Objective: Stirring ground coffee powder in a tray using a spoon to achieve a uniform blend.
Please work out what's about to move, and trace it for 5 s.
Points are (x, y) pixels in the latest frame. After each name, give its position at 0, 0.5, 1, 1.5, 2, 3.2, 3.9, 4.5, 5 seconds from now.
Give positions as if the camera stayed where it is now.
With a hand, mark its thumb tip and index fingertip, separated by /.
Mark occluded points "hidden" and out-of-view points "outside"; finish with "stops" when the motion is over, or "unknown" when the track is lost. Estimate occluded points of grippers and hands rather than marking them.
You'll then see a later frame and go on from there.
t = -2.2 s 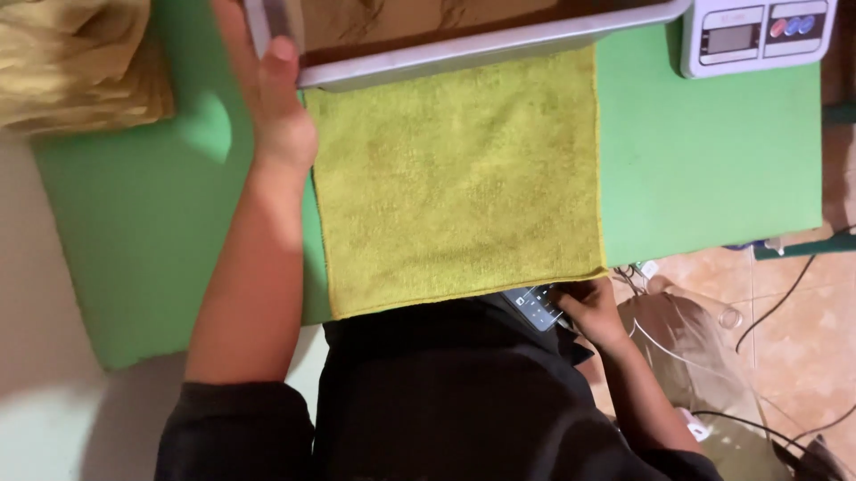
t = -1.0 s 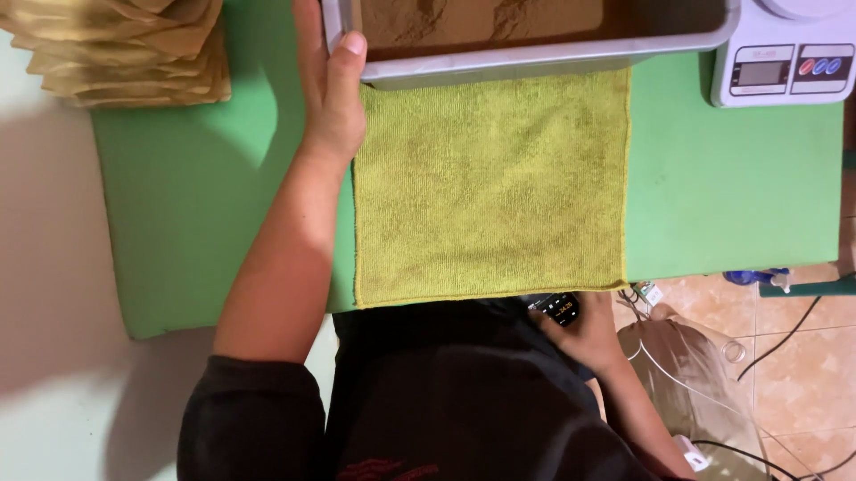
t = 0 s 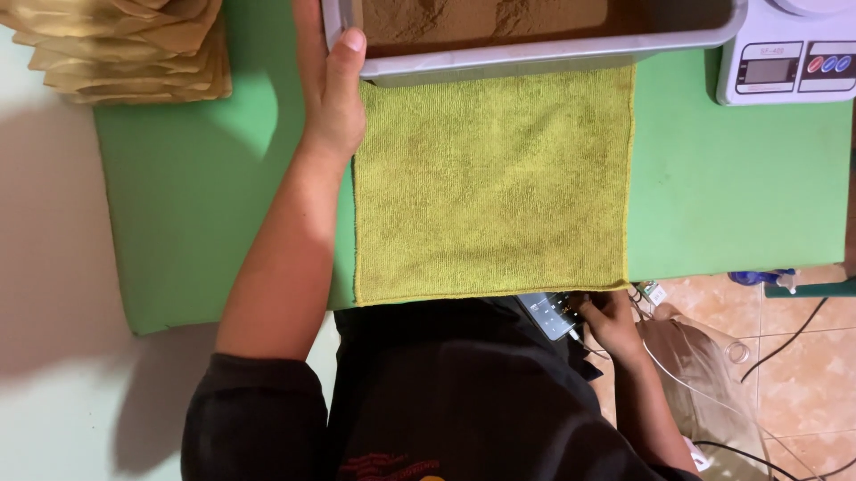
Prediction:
gray plastic tray of coffee powder: (528, 27) (528, 25) (528, 26) (527, 24) (527, 24) (518, 42) (525, 36) (525, 28) (526, 25)
left hand: (351, 32)/outside (350, 33)/outside (350, 34)/outside (348, 33)/outside (349, 34)/outside (354, 36)/(359, 15) (357, 35)/outside (354, 33)/outside (354, 29)/outside
right hand: (579, 298)/(580, 288) (575, 299)/(573, 297) (568, 304)/(576, 306) (568, 303)/(572, 298) (566, 306)/(569, 295) (593, 306)/(594, 288) (575, 299)/(580, 286) (569, 303)/(581, 287) (537, 315)/(567, 280)

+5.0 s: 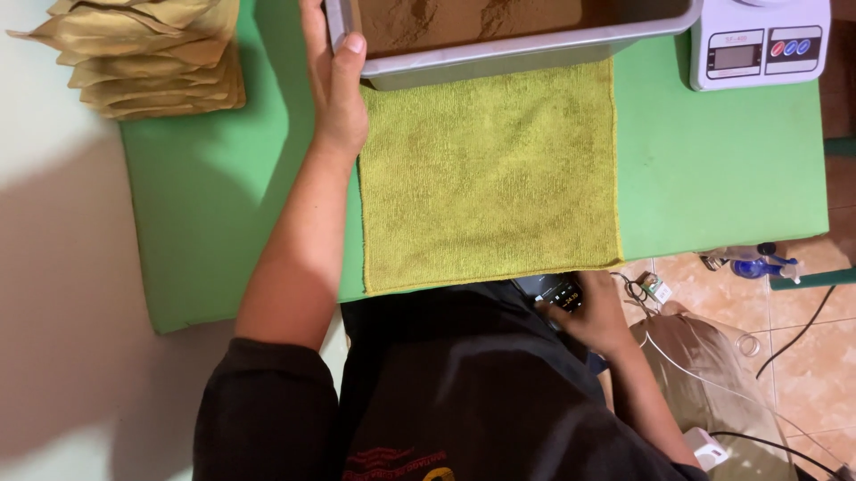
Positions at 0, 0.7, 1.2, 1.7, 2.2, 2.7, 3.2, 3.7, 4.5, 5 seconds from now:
gray plastic tray of coffee powder: (506, 27) outside outside outside outside outside outside outside outside outside
left hand: (354, 38)/outside (344, 40)/outside (402, 79)/outside (404, 76)/outside (405, 75)/outside (406, 77)/outside (405, 101)/outside (404, 98)/outside (410, 97)/outside (405, 77)/outside
right hand: (540, 307)/(566, 271) (557, 344)/(538, 314) outside outside outside outside outside outside (379, 35)/(384, 16) (386, 32)/(407, 23)

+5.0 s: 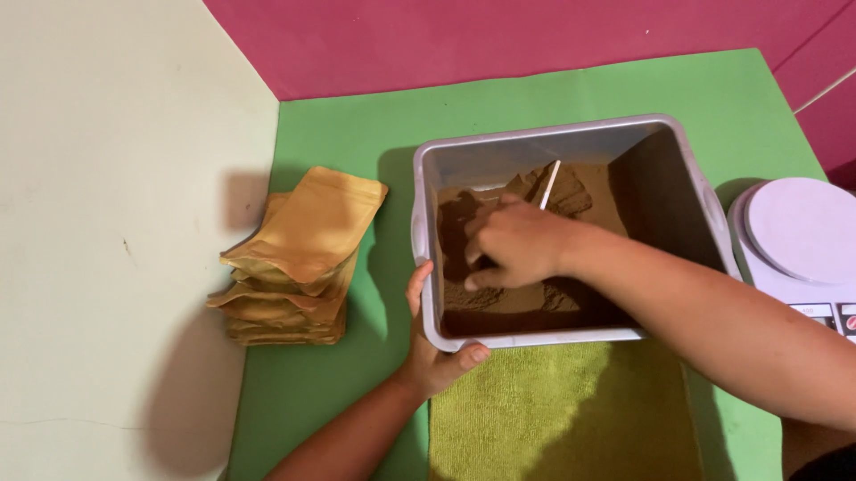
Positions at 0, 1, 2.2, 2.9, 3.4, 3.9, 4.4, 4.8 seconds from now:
gray plastic tray of coffee powder: (568, 235) (568, 236) (565, 239) (546, 229) (538, 319) (545, 329) stops
white plastic spoon: (547, 194) (547, 194) (525, 226) (690, 290) outside (710, 426) (702, 365) (686, 280)
left hand: (480, 347)/(431, 263) (481, 351)/(432, 261) (478, 347)/(433, 266) (487, 339)/(473, 327) outside/(461, 459) (607, 239)/(610, 232) (607, 283)/(603, 260) (591, 237)/(589, 222)
right hand: (466, 292)/(483, 281) (478, 201)/(487, 206) (554, 213)/(538, 221) (658, 246)/(645, 236) (649, 369)/(631, 355) (681, 338)/(663, 328) (695, 345)/(669, 331) (674, 242)/(677, 239)

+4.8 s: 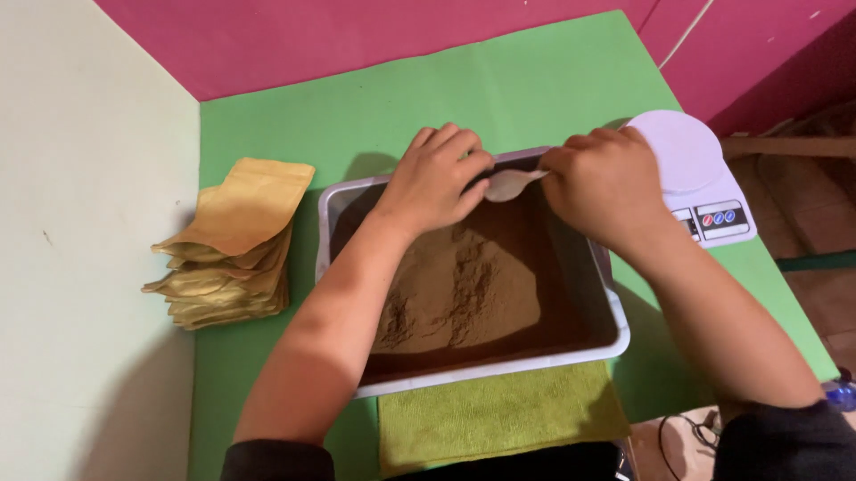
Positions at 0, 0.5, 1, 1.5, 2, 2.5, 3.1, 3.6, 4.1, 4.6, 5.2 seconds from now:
white plastic spoon: (516, 180) (501, 193) stops
left hand: (487, 183)/(483, 170) (520, 256)/(511, 245) (481, 235)/(471, 243) (467, 250)/(457, 260) (486, 256)/(494, 244) (474, 252)/(473, 252) (467, 229)/(473, 227) (479, 261)/(475, 256) (474, 231)/(468, 234) (456, 258)/(451, 257) (420, 251)/(417, 242)
right hand: (554, 176)/(557, 174) (532, 187)/(526, 193) (527, 188)/(520, 193) stops

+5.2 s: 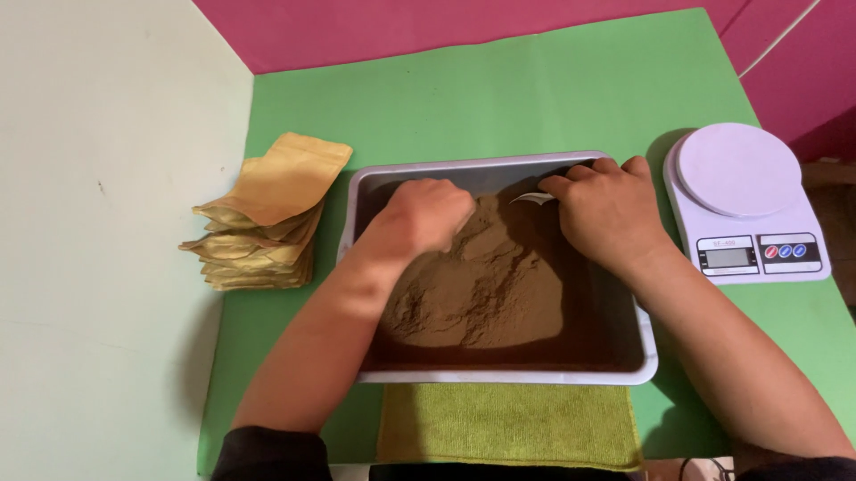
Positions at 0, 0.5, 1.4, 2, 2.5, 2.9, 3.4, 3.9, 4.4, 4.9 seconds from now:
left hand: (446, 245)/(444, 235) (454, 247)/(446, 240) (493, 214)/(498, 195) (465, 229)/(461, 231) (438, 211)/(437, 225) (440, 214)/(439, 226) (451, 218)/(453, 223) (454, 222)/(464, 224) (400, 216)/(401, 221) (402, 220)/(407, 217)

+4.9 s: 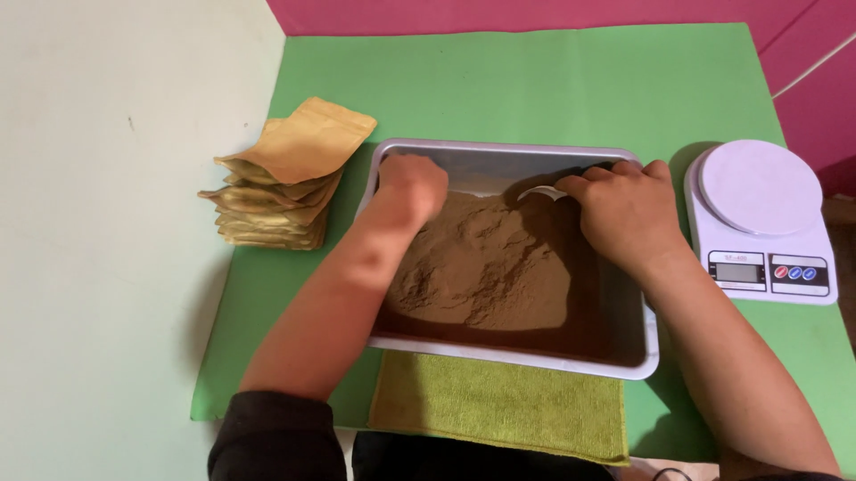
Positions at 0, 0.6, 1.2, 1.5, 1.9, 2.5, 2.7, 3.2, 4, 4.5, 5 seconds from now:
left hand: (420, 194)/(425, 193) (436, 213)/(441, 214) (472, 227)/(483, 235) (473, 212)/(480, 213) (457, 231)/(461, 223) (479, 220)/(465, 222) (498, 220)/(477, 220) (517, 211)/(521, 210) (515, 223)/(511, 231) (524, 214)/(519, 214) (526, 225)/(521, 224)

